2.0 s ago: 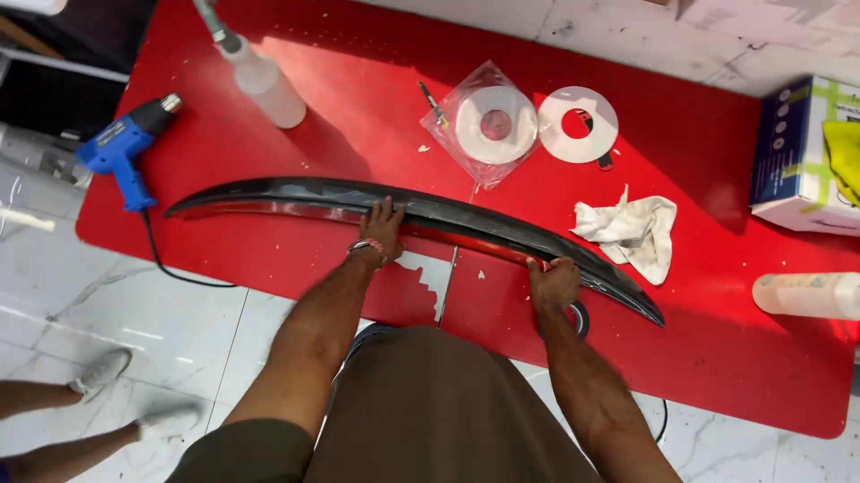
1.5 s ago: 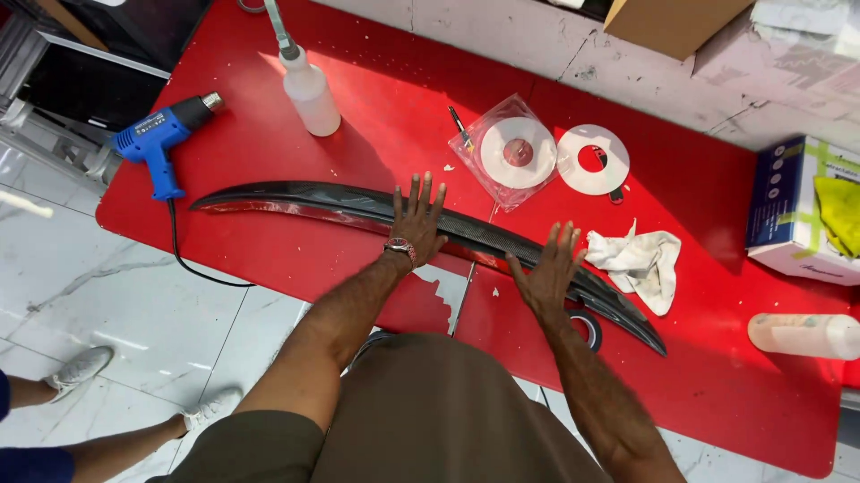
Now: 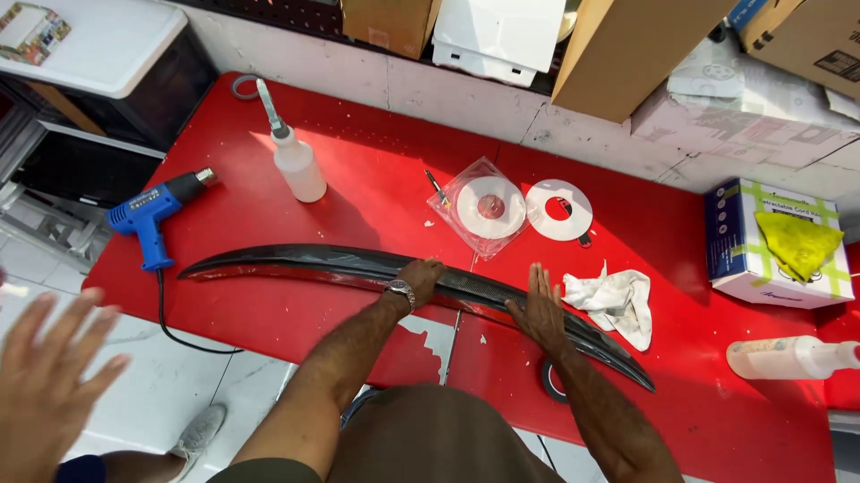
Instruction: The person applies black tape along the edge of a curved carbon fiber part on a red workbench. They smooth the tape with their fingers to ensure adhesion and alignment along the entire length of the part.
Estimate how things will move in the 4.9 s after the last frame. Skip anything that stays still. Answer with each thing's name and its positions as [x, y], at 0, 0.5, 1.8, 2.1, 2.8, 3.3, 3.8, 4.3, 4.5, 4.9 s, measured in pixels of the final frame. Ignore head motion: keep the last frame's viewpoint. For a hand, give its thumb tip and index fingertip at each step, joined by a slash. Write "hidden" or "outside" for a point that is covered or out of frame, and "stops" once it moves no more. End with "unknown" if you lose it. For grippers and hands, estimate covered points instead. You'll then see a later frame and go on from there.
roll of black tape: [558, 378] [558, 378] [558, 378] [558, 378] [558, 378] [563, 365] [583, 387] [588, 394] stops
left hand: [431, 281]/[449, 269] [393, 341]/[403, 307] [404, 375]/[407, 336] [408, 370]/[408, 338] [471, 318]/[484, 285] [512, 324]/[528, 291] [518, 331]/[530, 294] [525, 327]/[545, 286] [548, 333]/[553, 282] [521, 342]/[532, 297]
right hand: [504, 300]/[532, 262] [499, 336]/[528, 298] [504, 340]/[533, 298] [506, 341]/[534, 299] [538, 332]/[547, 321] [545, 358]/[584, 328] [572, 373]/[607, 356] [555, 329]/[599, 292] [553, 328]/[599, 286] [567, 349]/[579, 335]

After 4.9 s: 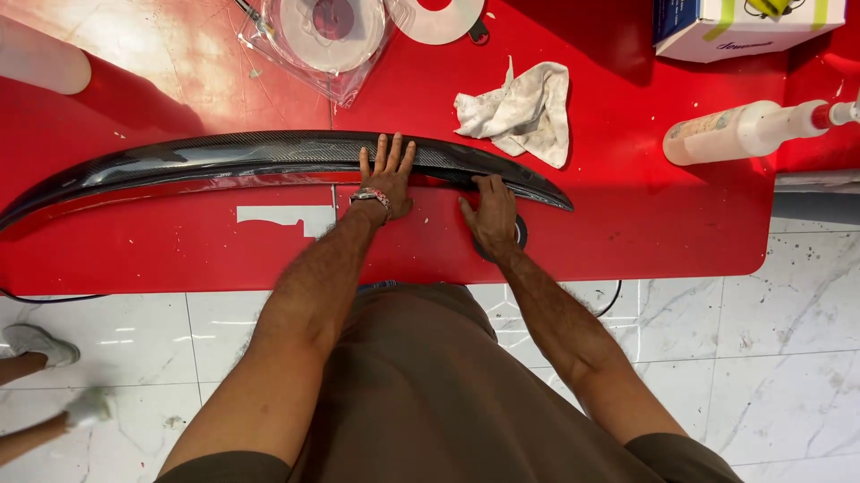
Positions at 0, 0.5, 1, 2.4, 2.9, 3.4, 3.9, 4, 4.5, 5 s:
left hand: [411, 204]/[413, 145] [413, 204]/[414, 145] [412, 204]/[415, 143] [412, 204]/[415, 144] [412, 203]/[416, 144] [440, 190]/[416, 138] [429, 188]/[430, 135] [423, 187]/[431, 136] [443, 175]/[424, 133] [444, 177]/[432, 136]
right hand: [461, 199]/[473, 179] [462, 189]/[472, 195] [463, 175]/[480, 184] [465, 175]/[479, 184] [464, 176]/[480, 185] [463, 176]/[481, 185] [462, 175]/[480, 186] [462, 176]/[480, 187] [460, 175]/[478, 184] [469, 229]/[506, 183]

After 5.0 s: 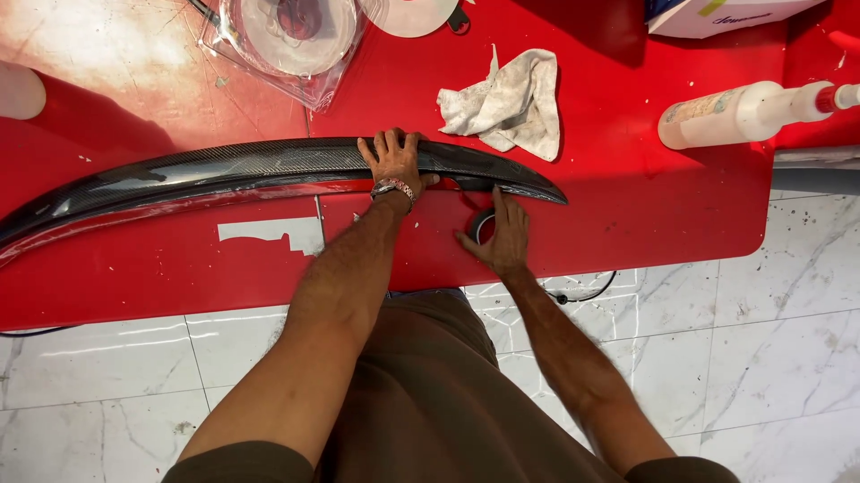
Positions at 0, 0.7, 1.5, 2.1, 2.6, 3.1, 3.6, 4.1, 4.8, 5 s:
roll of black tape: [492, 231] [533, 230] stops
left hand: [431, 180]/[415, 139] [432, 180]/[417, 139] [433, 181]/[419, 139] [440, 185]/[419, 132] [445, 190]/[419, 137] [443, 189]/[418, 136] [445, 189]/[419, 136] [448, 188]/[419, 135] [450, 188]/[418, 135] [471, 193]/[441, 135]
right hand: [460, 234]/[495, 185] [487, 226]/[491, 190] [483, 185]/[491, 188] stops

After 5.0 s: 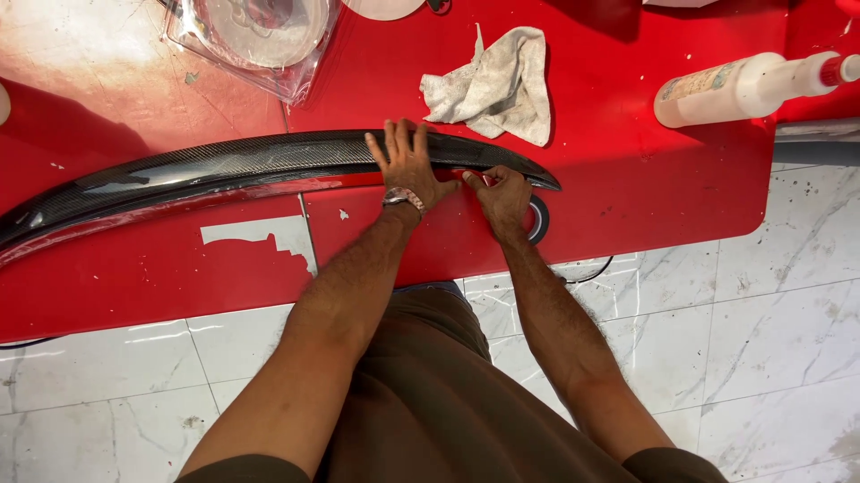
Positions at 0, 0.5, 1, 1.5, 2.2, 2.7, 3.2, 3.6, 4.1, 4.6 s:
roll of black tape: [523, 220] [523, 220] [531, 228] [540, 226] [540, 226] [540, 226] [540, 226] [540, 226] [559, 231] [569, 224]
left hand: [458, 184]/[423, 126] [437, 187]/[432, 131] [432, 186]/[432, 129] [435, 182]/[432, 125] [436, 184]/[432, 125] [436, 183]/[432, 125] [440, 186]/[432, 125] [477, 179]/[458, 130] stops
right hand: [468, 173]/[481, 176] [467, 182]/[487, 180] [493, 227]/[525, 201] [481, 184]/[497, 189] [496, 171]/[508, 177] [495, 172]/[507, 177] [494, 173]/[509, 177] [500, 180]/[514, 175] [530, 208]/[556, 199] [510, 177]/[516, 179]

